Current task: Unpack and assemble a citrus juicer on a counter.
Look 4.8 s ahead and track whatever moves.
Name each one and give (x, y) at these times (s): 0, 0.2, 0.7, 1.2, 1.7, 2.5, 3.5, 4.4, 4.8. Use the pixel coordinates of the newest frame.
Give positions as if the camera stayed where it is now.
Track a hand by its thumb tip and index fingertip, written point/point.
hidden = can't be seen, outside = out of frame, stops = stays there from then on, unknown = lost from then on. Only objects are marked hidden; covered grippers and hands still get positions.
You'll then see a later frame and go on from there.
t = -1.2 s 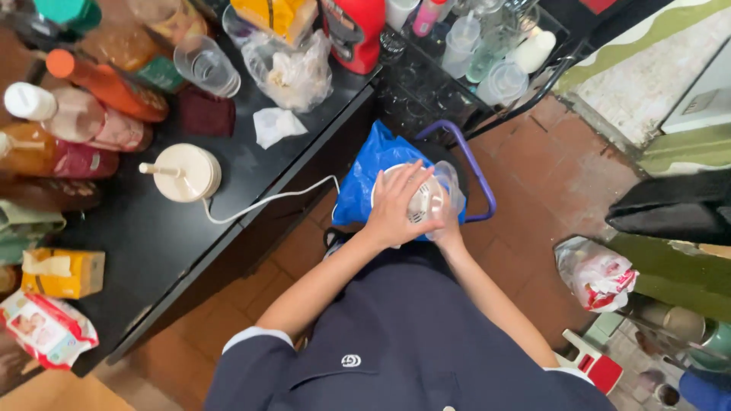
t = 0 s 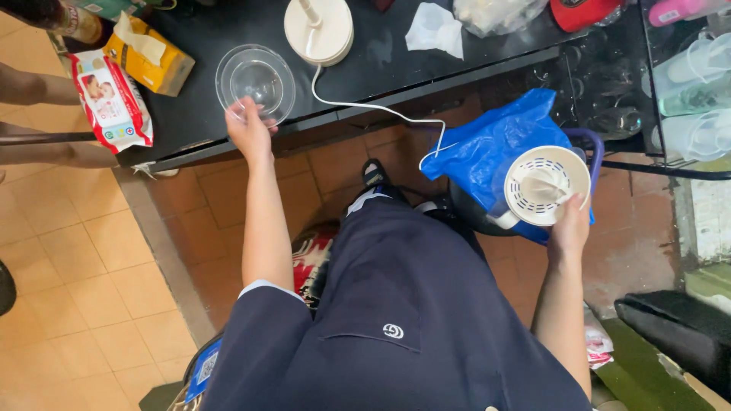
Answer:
clear plastic juicer lid: (256, 85) (269, 76) (297, 85) stops
clear juicer jug with cream strainer: (544, 186) (548, 186) (538, 185) (571, 188) (566, 184) (590, 181) (489, 59) (379, 49) (374, 70)
white power cord: (383, 108) (383, 108) (383, 108) (367, 159) (294, 105) (211, 140) (326, 170) (348, 157) (357, 159)
cream reamer cone: (543, 187) (547, 187) (536, 184) (569, 187) (564, 183) (588, 180) (500, 45) (396, 68) (382, 90)
left hand: (246, 97)/(246, 101) (258, 95)/(259, 96) (433, 146)/(448, 121) (428, 189)/(417, 189) (263, 129)/(274, 156) (176, 136)/(206, 158) (316, 105)/(326, 96) (329, 108)/(340, 102) (337, 95)/(345, 87)
right hand: (580, 193)/(575, 175) (584, 192)/(580, 174) (575, 191)/(574, 176) (606, 197)/(610, 183) (600, 189)/(606, 173) (640, 176)/(636, 158) (553, 21)/(530, 9) (452, 42)/(430, 20) (365, 130)/(416, 53)

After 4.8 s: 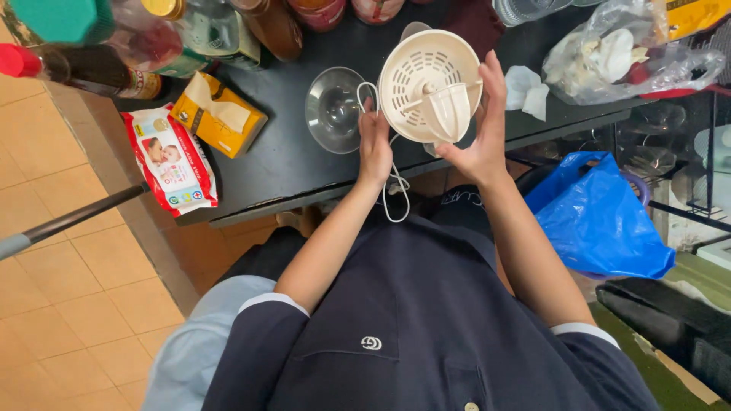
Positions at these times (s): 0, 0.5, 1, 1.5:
clear juicer jug with cream strainer: (429, 89) (448, 107) (448, 107) (472, 126)
white power cord: (391, 177) (394, 188) (413, 195) (415, 190)
cream reamer cone: (447, 111) (460, 104) (462, 110) (476, 124)
left hand: (377, 114)/(381, 105) (380, 112)/(390, 106) (399, 121)/(404, 124) (417, 118)/(415, 128)
right hand: (429, 152)/(483, 72) (449, 130)/(459, 77) (442, 139)/(452, 93) (511, 139)/(492, 118)

